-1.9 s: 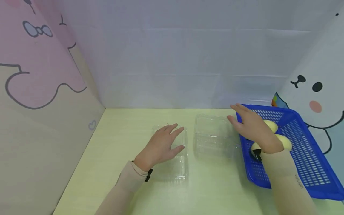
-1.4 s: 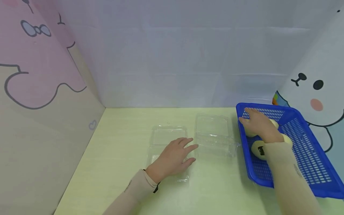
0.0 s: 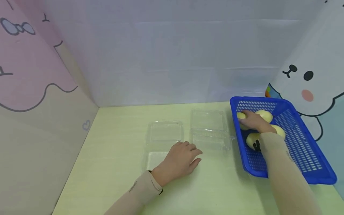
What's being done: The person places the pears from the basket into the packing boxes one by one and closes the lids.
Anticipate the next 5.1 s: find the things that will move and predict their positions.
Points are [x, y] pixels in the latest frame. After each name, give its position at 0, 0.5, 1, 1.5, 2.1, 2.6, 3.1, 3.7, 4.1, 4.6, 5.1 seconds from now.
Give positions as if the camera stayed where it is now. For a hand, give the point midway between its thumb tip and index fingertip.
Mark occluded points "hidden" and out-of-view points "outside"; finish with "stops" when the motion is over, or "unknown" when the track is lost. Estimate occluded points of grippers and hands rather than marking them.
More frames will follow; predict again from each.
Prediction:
pale yellow pear: [243, 121] [245, 121] [245, 121] [239, 109] [217, 143] [205, 147] [198, 150] [198, 155] stops
clear plastic clamshell box: [210, 131] [210, 131] [210, 131] [210, 131] [210, 131] [210, 131] [203, 136] [203, 137] [203, 140] [204, 142] [205, 142]
left hand: [199, 157] [204, 151] [202, 142] [203, 150] [207, 162] [205, 166] [204, 168] [202, 169] [202, 169] stops
right hand: [240, 114] [240, 114] [242, 114] [232, 105] [211, 140] [200, 142] [194, 146] [196, 129] [208, 111] [219, 109] [232, 110]

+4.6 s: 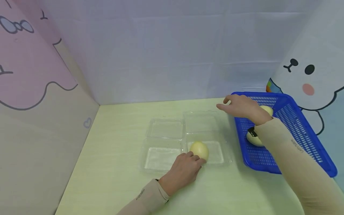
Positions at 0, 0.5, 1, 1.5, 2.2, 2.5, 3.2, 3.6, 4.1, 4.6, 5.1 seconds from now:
pale yellow pear: [266, 112] [266, 112] [266, 112] [266, 112] [259, 114] [259, 114] [255, 107] [249, 101] [232, 105] [213, 126] [210, 140]
right hand: [220, 105] [232, 106] [243, 104] [246, 105] [258, 115] [258, 115] [254, 107] [248, 100] [231, 105] [211, 127] [208, 141]

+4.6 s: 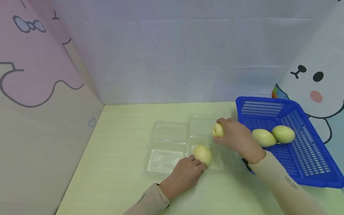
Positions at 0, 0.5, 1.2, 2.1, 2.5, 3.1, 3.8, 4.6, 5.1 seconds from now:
pale yellow pear: [219, 131] [215, 144] [215, 146] [215, 149] [217, 154] stops
right hand: [215, 130] [211, 144] [212, 143] [213, 147] [212, 140] [205, 117] [204, 119] [207, 110] [209, 140]

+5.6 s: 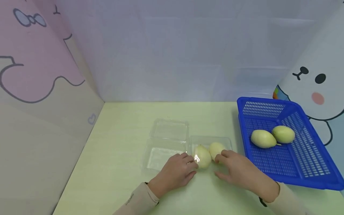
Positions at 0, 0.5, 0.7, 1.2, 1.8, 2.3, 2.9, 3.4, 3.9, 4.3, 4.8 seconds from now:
pale yellow pear: [263, 139] [263, 139] [263, 139] [263, 139] [263, 139] [263, 139] [263, 139] [263, 139] [261, 141] [261, 138] [257, 126]
left hand: [194, 170] [193, 167] [192, 167] [195, 171] [186, 168] [174, 167] [153, 167] [155, 173] stops
right hand: [214, 169] [215, 169] [213, 169] [212, 167] [212, 161] [222, 141] [262, 122] [262, 128] [253, 138] [253, 135] [248, 125]

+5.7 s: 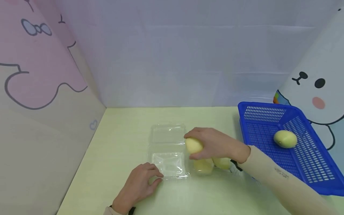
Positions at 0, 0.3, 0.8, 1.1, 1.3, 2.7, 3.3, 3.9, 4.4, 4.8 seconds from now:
pale yellow pear: [196, 146] [177, 159] [175, 164] [175, 165] [175, 164] [177, 157] stops
pale yellow pear: [285, 139] [285, 139] [285, 139] [285, 139] [285, 139] [285, 139] [284, 139] [282, 134] [280, 130] [263, 118]
right hand: [187, 148] [171, 162] [169, 168] [170, 168] [170, 167] [252, 111] [275, 134] unknown

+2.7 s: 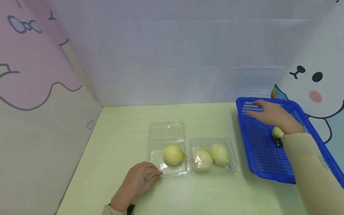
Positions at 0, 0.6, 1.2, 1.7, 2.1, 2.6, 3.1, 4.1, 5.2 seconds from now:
pale yellow pear: [279, 133] [282, 135] [280, 130] [278, 126] [260, 114] [230, 112] [188, 128] [154, 159] [159, 165]
right hand: [249, 107] [273, 129] unknown

